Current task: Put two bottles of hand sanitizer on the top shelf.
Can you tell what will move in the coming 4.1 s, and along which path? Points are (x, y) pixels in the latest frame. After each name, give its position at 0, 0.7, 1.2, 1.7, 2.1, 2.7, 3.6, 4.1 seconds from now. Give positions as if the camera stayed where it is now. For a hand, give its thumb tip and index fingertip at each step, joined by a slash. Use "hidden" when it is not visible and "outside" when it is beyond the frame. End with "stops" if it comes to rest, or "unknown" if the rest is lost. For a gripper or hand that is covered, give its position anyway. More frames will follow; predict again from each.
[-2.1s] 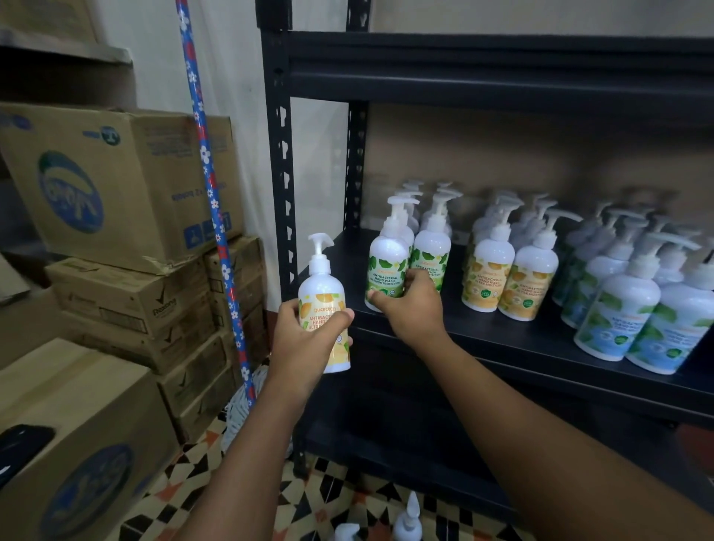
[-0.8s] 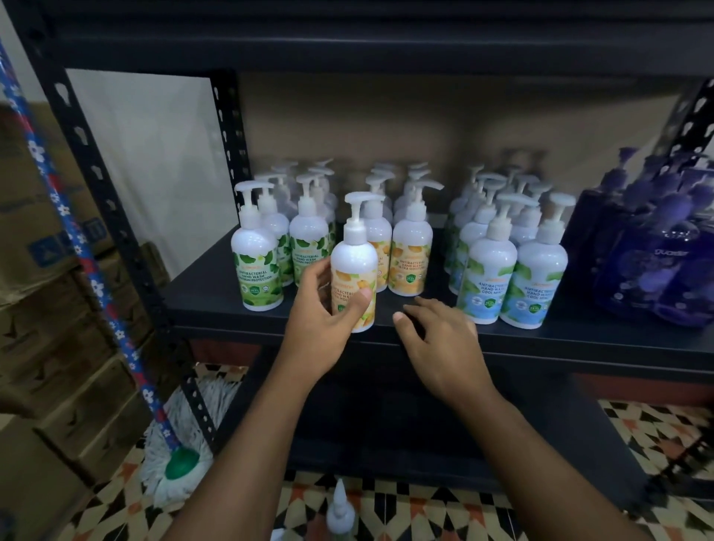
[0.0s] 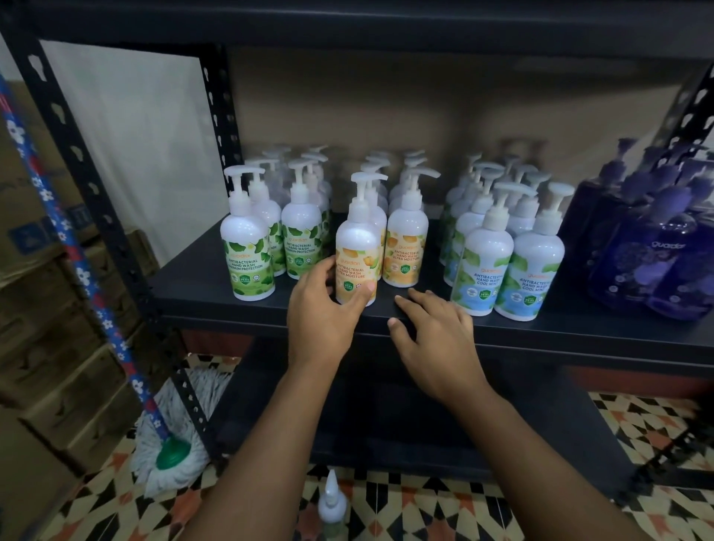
white pump bottle with yellow label: outside outside outside outside outside (271, 402) (283, 424) (279, 425)
white pump bottle with green label: (332, 509) (332, 509) (332, 509) (331, 511) (338, 514) (358, 411) (384, 414) (388, 411)
left hand: (370, 284)/(337, 256) (330, 315)/(308, 290) (271, 491)/(240, 489) (285, 540)/outside outside (296, 385)/(282, 368) (308, 433)/(278, 397) (316, 424)/(289, 408)
right hand: (394, 316)/(399, 290) (367, 348)/(362, 348) (326, 494)/(331, 501) (314, 528)/(339, 501) (320, 525)/(336, 515) (342, 417)/(345, 385) (369, 433)/(375, 393) (355, 433)/(388, 383)

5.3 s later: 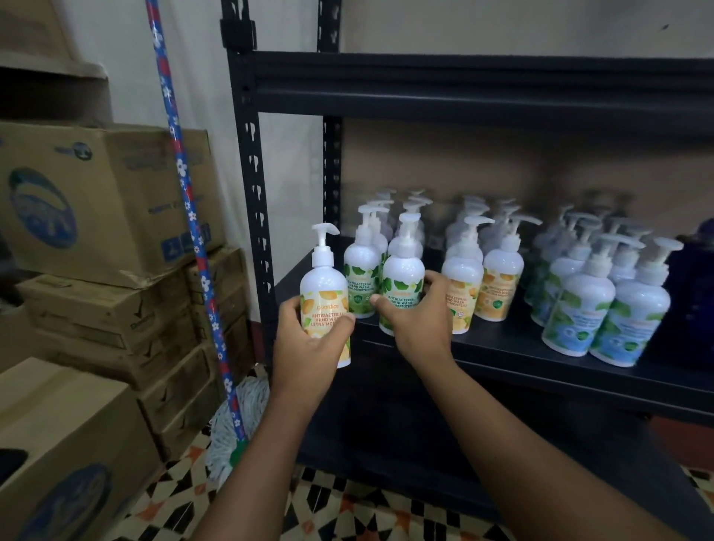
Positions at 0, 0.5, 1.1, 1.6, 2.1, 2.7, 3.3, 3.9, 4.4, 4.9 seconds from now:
white pump bottle with yellow label: (326, 308) (329, 317) (346, 323) (496, 359) (524, 301) (511, 300) (502, 295) (501, 294) (501, 294) (509, 296)
left hand: (350, 312)/(319, 296) (354, 322)/(322, 304) (371, 326)/(341, 308) (525, 378)/(500, 339) (559, 319)/(527, 286) (536, 334)/(493, 306) (516, 325)/(487, 312) (484, 335)/(453, 323) (460, 348)/(432, 301) (467, 346)/(442, 301)
right hand: (371, 295)/(416, 274) (383, 316)/(412, 284) (393, 324)/(425, 286) (581, 360)/(606, 341) (600, 360)/(652, 356) (596, 364)/(649, 358) (595, 363)/(650, 358) (603, 357)/(655, 347) (500, 345)/(527, 308) (499, 344)/(528, 311)

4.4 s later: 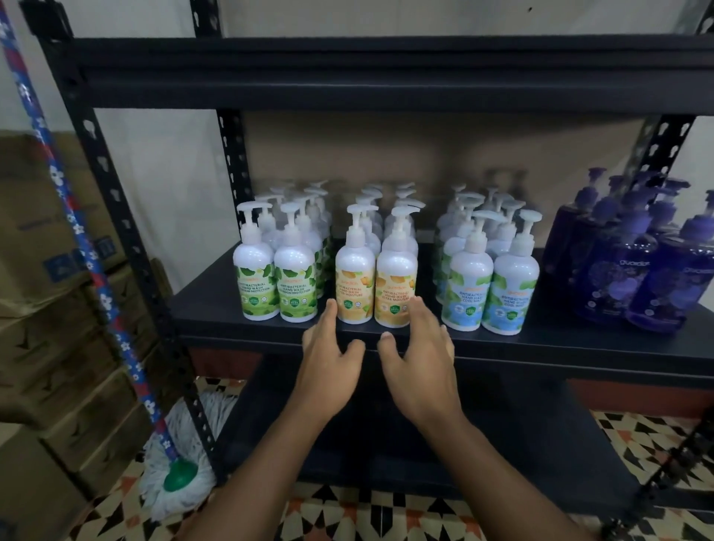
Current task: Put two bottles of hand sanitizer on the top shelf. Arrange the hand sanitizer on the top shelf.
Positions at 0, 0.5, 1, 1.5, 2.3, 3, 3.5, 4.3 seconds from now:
left hand: (356, 338)/(329, 295) (363, 336)/(340, 292) (291, 312)/(283, 284) (239, 174)/(241, 166) (287, 181)/(293, 180) (299, 173)/(289, 182) (273, 188)/(280, 178) (292, 181)/(284, 196)
right hand: (387, 331)/(414, 291) (390, 330)/(419, 294) (341, 317)/(355, 283) (296, 193)/(299, 184) (327, 186)/(328, 189) (309, 178)/(331, 186) (312, 181)/(316, 180) (324, 188)/(314, 185)

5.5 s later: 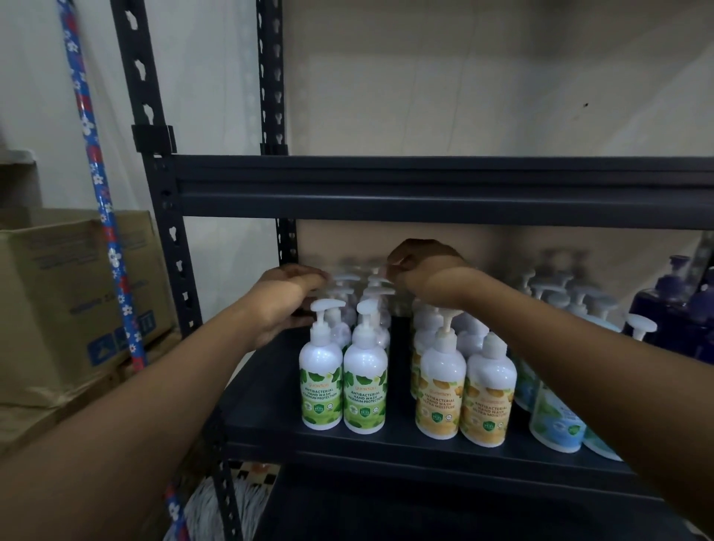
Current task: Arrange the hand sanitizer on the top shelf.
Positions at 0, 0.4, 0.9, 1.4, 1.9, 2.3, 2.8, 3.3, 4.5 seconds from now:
white pump bottle with green label: (365, 382) (365, 381) (364, 381) (381, 385) stops
left hand: (326, 281)/(330, 277) (328, 310)/(333, 302) (325, 312)/(340, 303) (399, 289)/(395, 274) (469, 303)/(438, 290) (459, 311)/(454, 308) (456, 313)/(458, 307) (451, 295)/(446, 296) (444, 284)/(432, 271)
right hand: (381, 267)/(387, 265) (367, 313)/(370, 295) (360, 314)/(391, 309) (501, 311)/(508, 298) (528, 323)/(523, 305) (507, 312)/(503, 302) (499, 314)/(520, 315) (504, 301)/(500, 298) (487, 282)/(483, 275)

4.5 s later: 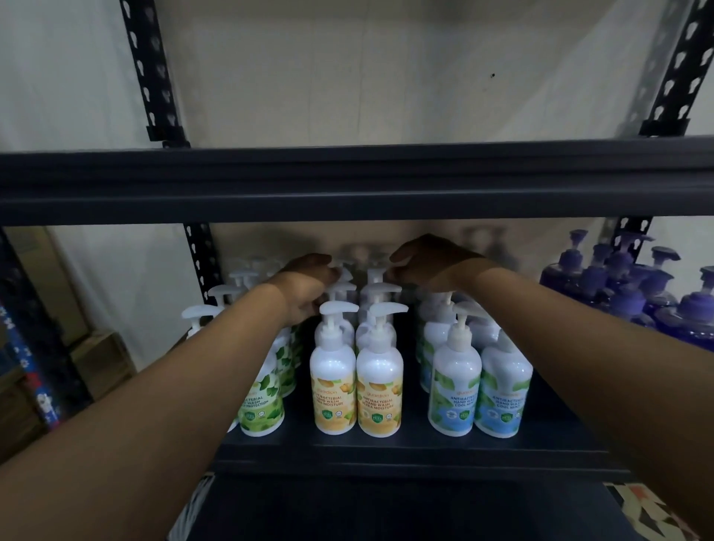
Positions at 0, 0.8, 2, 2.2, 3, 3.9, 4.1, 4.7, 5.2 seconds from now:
left hand: (342, 275)/(337, 261) (351, 277)/(352, 279) (358, 257)/(357, 267) (358, 256)/(354, 267) (467, 284)/(448, 268) (476, 310)/(474, 301) (482, 309)/(471, 304) (489, 296)/(457, 295) (455, 286)/(455, 285)
right hand: (385, 271)/(387, 261) (380, 270)/(393, 270) (378, 252)/(393, 254) (378, 253)/(396, 253) (518, 282)/(512, 278) (518, 314)/(513, 298) (514, 315)/(525, 303) (521, 303)/(525, 303) (513, 293)/(501, 278)

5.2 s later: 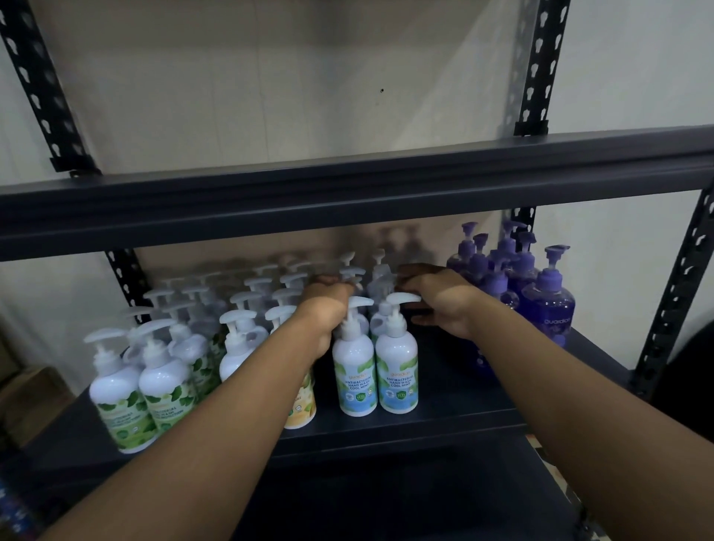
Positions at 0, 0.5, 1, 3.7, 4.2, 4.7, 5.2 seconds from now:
left hand: (351, 285)/(353, 283) (334, 297)/(354, 281) (343, 266)/(355, 272) (352, 252)/(356, 259) (441, 259)/(428, 248) (517, 267)/(493, 250) (503, 253)/(503, 246)
right hand: (401, 286)/(392, 273) (398, 294)/(397, 282) (394, 265)/(387, 266) (377, 247)/(378, 255) (477, 271)/(473, 271) (594, 252)/(591, 249) (563, 248)/(557, 245)

